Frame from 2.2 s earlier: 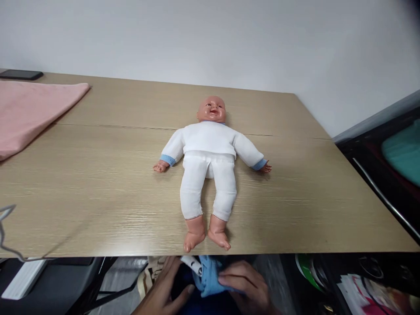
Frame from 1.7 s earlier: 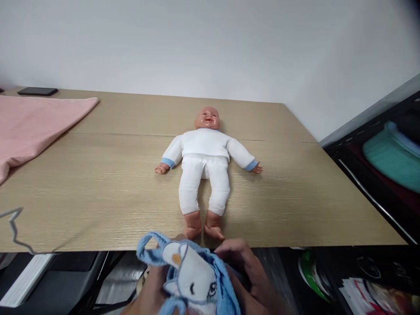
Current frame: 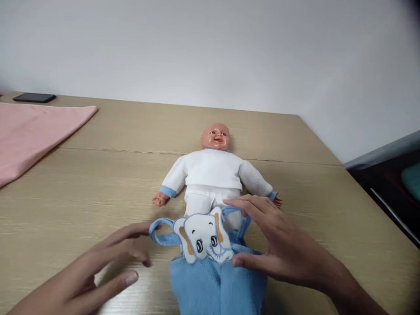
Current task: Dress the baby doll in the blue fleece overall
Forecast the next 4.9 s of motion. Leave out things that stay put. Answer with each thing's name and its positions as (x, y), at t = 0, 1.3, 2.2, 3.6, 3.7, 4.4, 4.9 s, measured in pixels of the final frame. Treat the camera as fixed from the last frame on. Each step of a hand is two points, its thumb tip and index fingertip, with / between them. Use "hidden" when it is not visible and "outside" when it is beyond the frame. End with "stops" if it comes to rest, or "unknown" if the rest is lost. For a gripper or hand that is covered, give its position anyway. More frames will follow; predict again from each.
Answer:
blue fleece overall: (217, 278) (223, 290) (218, 266) (222, 262) (222, 265) (217, 268) (216, 277)
left hand: (127, 271)/(140, 246) (199, 307)/(199, 289) (192, 288)/(207, 274) (205, 256)/(207, 211) (201, 248)/(209, 216) (195, 254)/(196, 228) (193, 265)/(195, 234)
right hand: (231, 262)/(223, 206) (230, 286)/(211, 263) (238, 270)/(208, 253) (222, 264)/(212, 253) (221, 260)/(210, 251) (216, 252)/(218, 257) (218, 269)/(220, 271)

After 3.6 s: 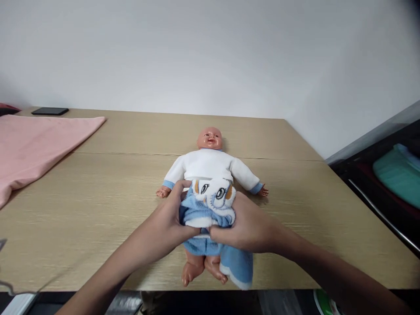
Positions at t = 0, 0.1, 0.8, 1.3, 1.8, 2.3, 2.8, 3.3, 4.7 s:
blue fleece overall: (211, 223) (211, 224) (211, 241) (210, 247) (205, 247) (203, 241) (209, 229) (210, 214) (228, 218)
left hand: (199, 223)/(201, 192) (197, 216)/(203, 195) (193, 232)/(194, 213) (191, 241)/(193, 217) (184, 240)/(191, 225) (185, 237)/(187, 213) (185, 220)/(191, 216) (193, 221)/(194, 208) (229, 218)/(218, 210)
right hand: (212, 226)/(204, 218) (211, 224)/(203, 217) (211, 230)/(212, 233) (212, 241)/(214, 242) (209, 240)/(201, 225) (207, 240)/(198, 213) (209, 227)/(204, 219) (207, 217)/(205, 203) (251, 193)/(253, 204)

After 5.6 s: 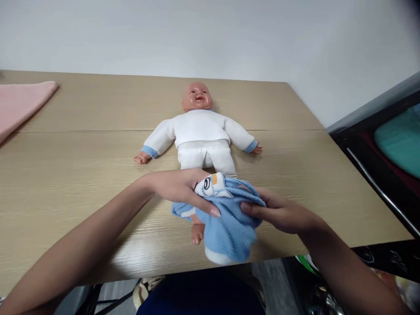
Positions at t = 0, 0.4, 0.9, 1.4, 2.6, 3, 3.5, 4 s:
blue fleece overall: (224, 214) (220, 200) (225, 197) (230, 206) (229, 202) (223, 197) (221, 196) (209, 200)
left hand: (221, 221)/(221, 214) (222, 204)/(218, 206) (230, 204)/(222, 206) (218, 202)/(223, 193) (222, 215)/(228, 193) (223, 199)/(224, 194) (222, 204)/(217, 185) (181, 209)/(180, 204)
right hand: (239, 209)/(226, 208) (237, 201)/(231, 201) (230, 219)/(223, 197) (238, 208)/(234, 208) (238, 216)/(243, 194) (238, 209)/(240, 196) (245, 184)/(244, 183) (232, 180)/(233, 174)

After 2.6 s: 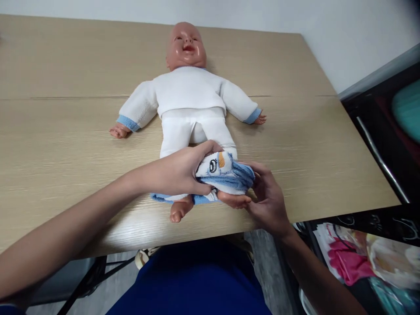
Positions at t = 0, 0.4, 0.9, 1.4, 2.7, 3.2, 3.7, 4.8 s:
blue fleece overall: (223, 177) (217, 171) (214, 170) (200, 175) (198, 142) (198, 133) (200, 139) (200, 144)
left hand: (214, 190)/(222, 166) (217, 173)/(218, 168) (215, 179)/(210, 158) (168, 186)/(167, 180) (171, 113)/(165, 117) (175, 103)/(171, 107) (168, 128)/(168, 121) (163, 135)/(166, 130)
right hand: (232, 190)/(239, 167) (233, 183)/(235, 170) (242, 156)/(240, 156) (227, 152)/(228, 145) (212, 111)/(212, 109) (224, 102)/(219, 96) (227, 125)/(228, 120) (235, 139)/(227, 128)

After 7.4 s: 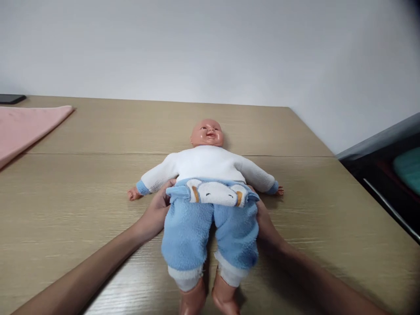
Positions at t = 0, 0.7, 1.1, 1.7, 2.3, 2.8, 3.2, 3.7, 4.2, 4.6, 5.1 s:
blue fleece overall: (211, 219) (210, 216) (203, 215) (197, 216) (196, 207) (198, 204) (203, 202) (202, 201) (200, 199) (194, 198) (180, 196)
baby doll: (210, 186) (206, 182) (200, 182) (197, 185) (198, 183) (198, 183) (198, 183) (198, 183) (198, 183) (198, 183) (206, 177)
left hand: (189, 202)/(184, 188) (175, 184)/(178, 182) unknown
right hand: (230, 204)/(233, 193) (239, 189)/(244, 185) (237, 185)/(234, 178) (237, 191)/(234, 187) (223, 164)/(221, 169) (223, 158)/(223, 162) (224, 158)/(224, 163) (223, 161)/(224, 166) (231, 159)/(233, 160) (172, 143)/(169, 146) (156, 162)/(149, 164)

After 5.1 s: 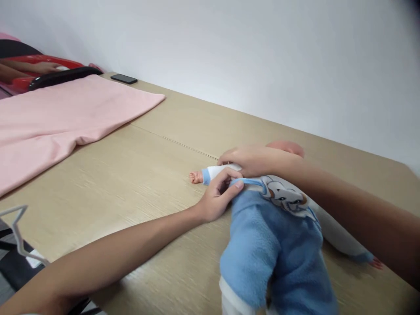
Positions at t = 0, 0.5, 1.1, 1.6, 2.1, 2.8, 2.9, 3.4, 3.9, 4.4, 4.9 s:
blue fleece overall: (276, 238) (274, 238) (278, 246) (269, 241) (269, 244) (276, 251) (277, 253) (276, 251) (274, 250) (276, 252) (276, 256)
baby doll: (278, 214) (277, 215) (270, 220) (271, 219) (271, 222) (279, 228) (279, 228) (279, 228) (275, 226) (279, 229) (274, 232)
left hand: (243, 182)/(239, 185) (247, 204)/(251, 203) (248, 192)/(254, 190) (241, 166)/(236, 173) (246, 169)/(236, 171) (260, 167)/(254, 170) (261, 168)/(259, 173) (247, 192)/(245, 172) (232, 199)/(232, 181) (253, 175)/(244, 175) (256, 176)/(255, 178)
right hand: (228, 174)/(219, 173) (253, 167)/(242, 160) (245, 177)/(237, 180) (248, 174)/(238, 182) (252, 166)/(251, 167) (257, 166)/(259, 167) (258, 167)/(258, 165) (250, 178)/(252, 173) (265, 173)/(265, 170) (308, 193)/(298, 197) (313, 234)/(308, 231)

